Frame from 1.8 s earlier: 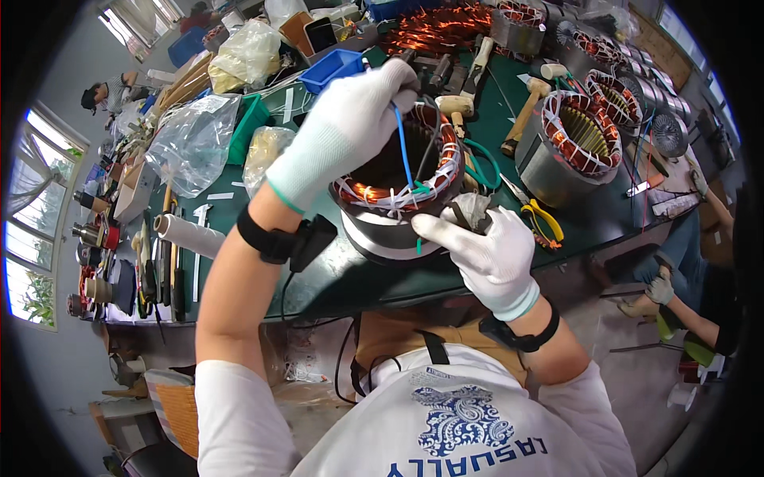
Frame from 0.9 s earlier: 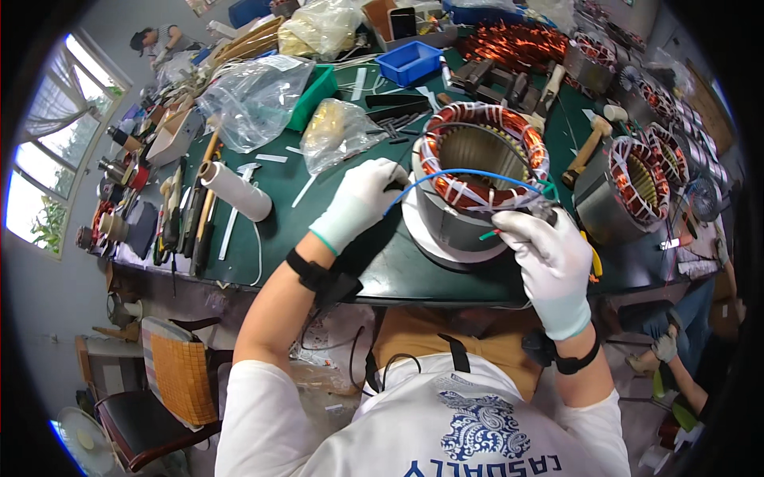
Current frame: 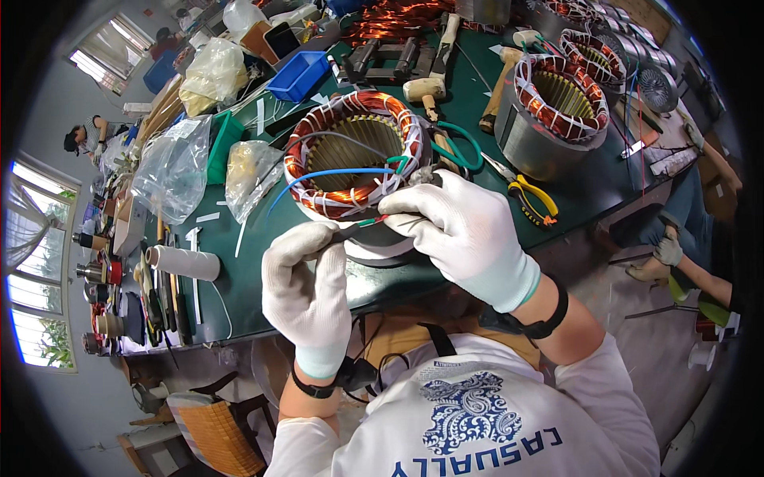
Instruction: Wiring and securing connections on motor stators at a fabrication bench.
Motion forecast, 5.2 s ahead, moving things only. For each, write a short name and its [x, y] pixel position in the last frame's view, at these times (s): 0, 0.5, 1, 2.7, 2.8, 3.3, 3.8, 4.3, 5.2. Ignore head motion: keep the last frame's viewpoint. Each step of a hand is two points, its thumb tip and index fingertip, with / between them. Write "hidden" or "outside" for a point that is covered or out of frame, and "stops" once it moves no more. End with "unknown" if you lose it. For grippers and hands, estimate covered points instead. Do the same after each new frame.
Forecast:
blue lead wire: [328, 172] [328, 172] [404, 224] hidden hidden hidden hidden hidden [425, 209]
red lead wire: [382, 219] [523, 243] hidden [398, 246] stops
dark gray lead wire: [346, 137] [346, 137] [346, 137] [346, 137] [346, 137] [346, 137] [346, 137] [346, 137] [382, 148]
black insulating sleeve: [343, 235] [383, 213] hidden hidden hidden hidden hidden hidden [370, 233]
black insulating sleeve: hidden hidden hidden hidden hidden hidden [356, 212] [380, 200] [370, 218]
left hand: [329, 248]/[314, 232] [372, 225]/[355, 214] [376, 263]/[377, 246] [279, 205]/[279, 198] [308, 199]/[309, 186] [277, 199]/[274, 197] [340, 220]/[334, 202] [365, 210]/[351, 197] [331, 167]/[329, 155]
right hand: [408, 221]/[393, 203] [393, 224]/[382, 190] [420, 225]/[408, 218] [414, 200]/[405, 186] [413, 199]/[403, 184] [414, 196]/[402, 185] [401, 206]/[389, 190] [401, 202]/[389, 168] [405, 135]/[372, 122]

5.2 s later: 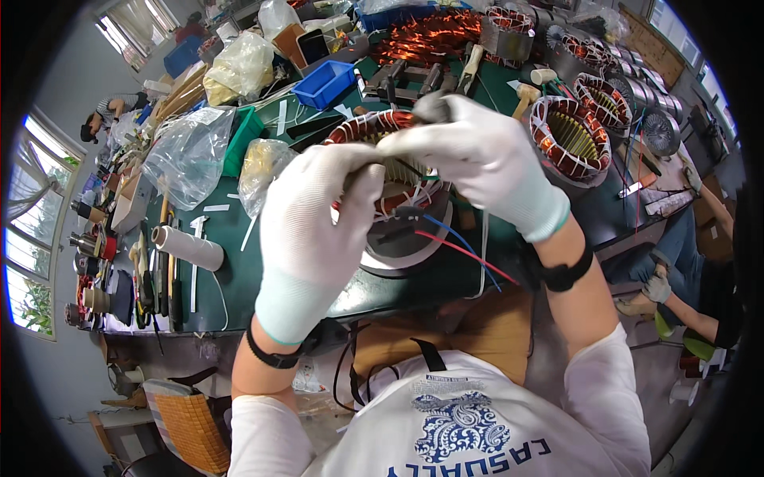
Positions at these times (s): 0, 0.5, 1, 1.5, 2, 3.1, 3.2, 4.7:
copper-wound motor stator: [394, 191] [394, 191] [382, 178] [379, 172] [370, 187] [383, 183] [379, 184] [387, 173]
dark gray lead wire: [406, 165] [412, 228] [404, 214] [400, 207] [450, 210] [469, 196] stops
black insulating sleeve: hidden hidden hidden hidden [310, 164] [320, 162] [318, 166] [375, 205]
left hand: [364, 174]/[365, 163] [399, 256]/[408, 243] [372, 218]/[371, 198] [381, 213]/[379, 198] [301, 180]/[304, 174] [316, 174]/[321, 146] [315, 182]/[315, 151] [362, 208]/[369, 191]
right hand: [432, 155]/[406, 140] [425, 231]/[427, 219] [414, 222]/[403, 202] [409, 218]/[404, 199] [443, 222]/[449, 210] [454, 238]/[462, 223] [451, 199]/[445, 180] [402, 219]/[398, 199]

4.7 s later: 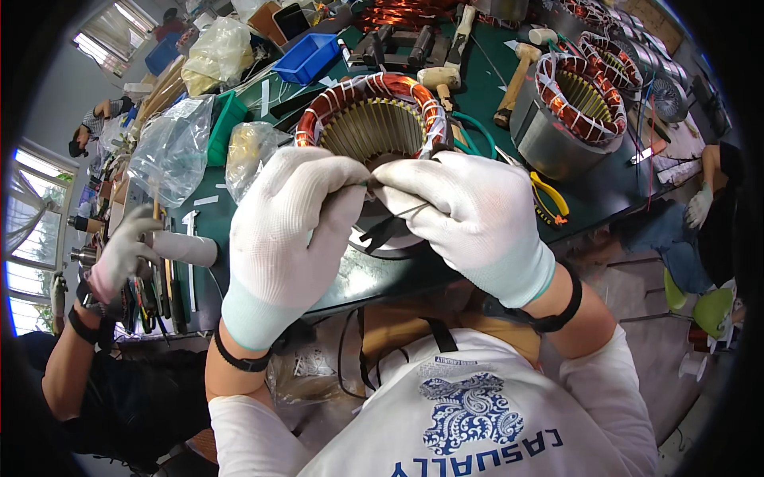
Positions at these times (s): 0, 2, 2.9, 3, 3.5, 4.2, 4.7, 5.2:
black insulating sleeve: [368, 182] hidden [349, 52] stops
white lacing cord: hidden [609, 275] hidden hidden hidden [412, 215] [556, 212] [463, 212]
thin metal lacing needle: hidden hidden [462, 188] [463, 188] [414, 240] [302, 72] hidden hidden
left hand: [349, 188]/[355, 168] [371, 216]/[362, 170] [388, 226]/[354, 176] [380, 224]/[352, 173] [374, 214]/[368, 163] [274, 82]/[288, 59] [457, 255]/[456, 220] [390, 279]/[405, 267]
right hand: [398, 197]/[391, 175] [713, 291]/[708, 277] [477, 178]/[476, 184] [484, 183]/[484, 187] [437, 279]/[406, 275] [429, 256]/[421, 207] [695, 373]/[697, 362] [651, 310]/[649, 297]

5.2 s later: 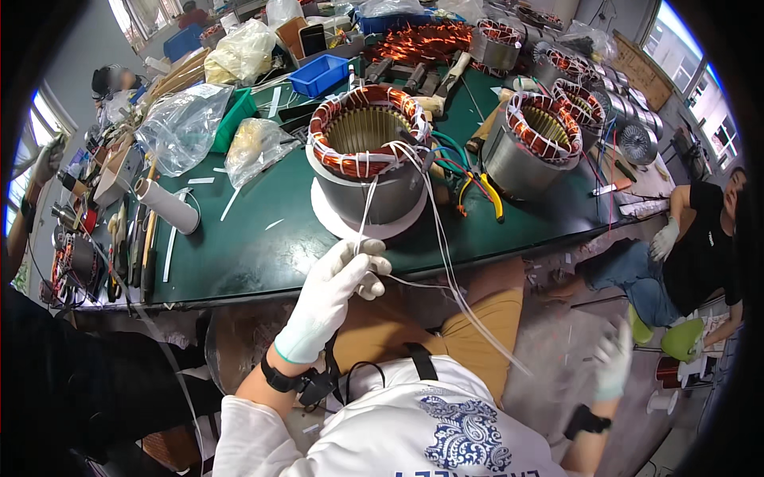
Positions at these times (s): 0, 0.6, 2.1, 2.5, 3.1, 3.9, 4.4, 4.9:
white lacing cord: [436, 227] [432, 221] [413, 220] [332, 314] [391, 240] [372, 225] [391, 227] [404, 224]
left hand: [362, 255]/[376, 252] [367, 235]/[382, 242] [441, 282]/[447, 292] [245, 233]/[249, 226] [264, 289]/[261, 277] [353, 254]/[351, 243] [379, 288]/[358, 279] [388, 311]/[374, 278]
right hand: [620, 337]/[619, 326] [507, 392]/[503, 391] [587, 418]/[581, 422] unknown

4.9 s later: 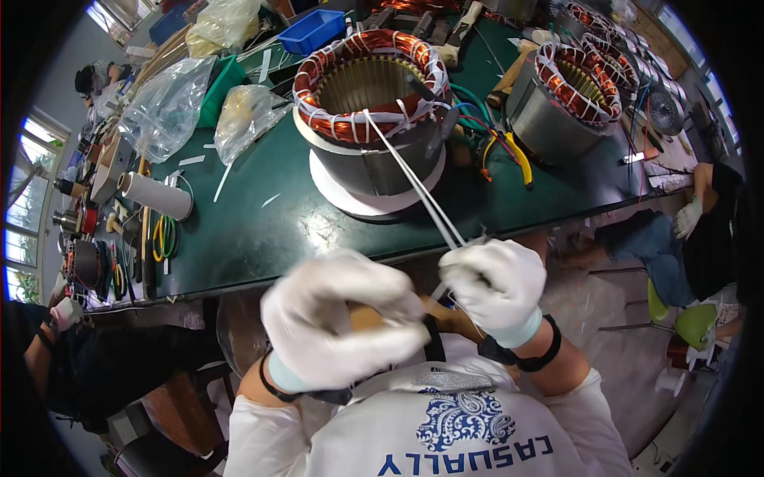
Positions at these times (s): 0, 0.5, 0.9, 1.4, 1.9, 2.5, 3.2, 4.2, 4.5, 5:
white lacing cord: [424, 197] [414, 199] [404, 200] [394, 210] [387, 213] [413, 209] [405, 203] [380, 226] [381, 221] [398, 238]
left hand: [410, 320]/[391, 282] [383, 251]/[389, 245] [399, 264]/[410, 245] [408, 291]/[401, 272] [384, 301]/[372, 290] [403, 316]/[413, 282] [422, 297]/[422, 266] [399, 312]/[391, 309] [399, 303]/[395, 303] [367, 250]/[363, 233]
right hand: [441, 272]/[447, 270] [447, 240]/[432, 267] [427, 267]/[420, 273] [414, 291]/[409, 276] [423, 321]/[416, 305] [455, 266]/[431, 292] [427, 275]/[418, 282] [438, 332]/[436, 321] [450, 316]/[441, 309] [542, 221]/[528, 198]

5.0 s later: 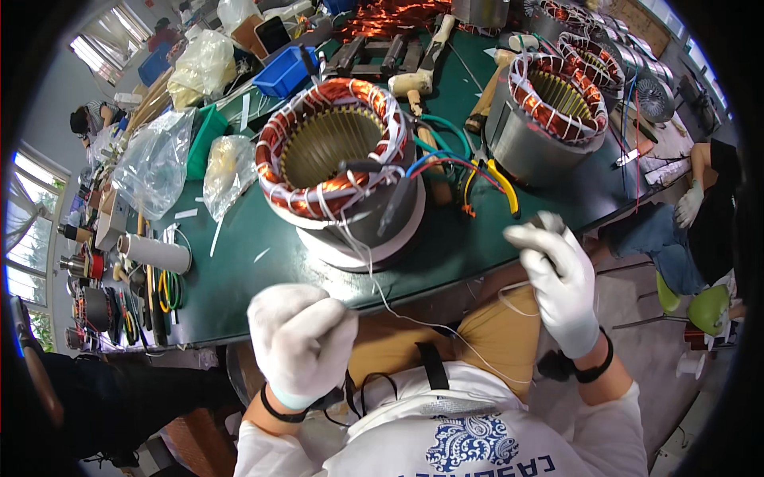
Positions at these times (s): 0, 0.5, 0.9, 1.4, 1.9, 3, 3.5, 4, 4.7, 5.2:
copper-wound motor stator: [338, 165] [332, 161] [332, 163] [331, 160] [334, 163] [338, 160] [333, 157] [340, 156] [344, 158] [337, 146]
blue lead wire: [436, 155] hidden hidden hidden hidden [396, 177] [417, 158] [431, 159] stops
black insulating sleeve: [392, 212] [358, 223] [351, 224] [341, 225] [364, 209] [371, 197] [364, 192] [365, 193] [373, 186] hidden
black insulating sleeve: [398, 197] [354, 215] [347, 219] [341, 219] [361, 203] [371, 189] [362, 186] [363, 185] [372, 177] hidden
black insulating sleeve: [362, 166] [359, 206] [356, 212] [357, 204] [359, 197] [368, 184] [360, 181] [357, 177] [369, 170] hidden
white lacing cord: [380, 292] [374, 278] [374, 278] [374, 278] [374, 278] [374, 278] [374, 278] [374, 278] [454, 249] [362, 277]
thin metal lacing needle: hidden [435, 211] [428, 227] [418, 245] [425, 220] [424, 176] [414, 175] hidden hidden hidden
left hand: [348, 310]/[338, 301] [369, 247]/[342, 233] [358, 232]/[324, 217] [340, 220]/[320, 203] [334, 228]/[306, 213] [333, 203]/[326, 188] [329, 213]/[326, 193] [346, 205]/[334, 196] [340, 205]/[334, 197] [339, 200]/[333, 199]
right hand: [528, 255]/[512, 234] [389, 220]/[374, 167] [379, 207]/[372, 181] [381, 219]/[352, 196] [378, 197]/[354, 173] [405, 190]/[371, 132] [391, 187]/[363, 141] [437, 250]/[427, 217] [553, 309]/[540, 296] [396, 317]/[379, 307]

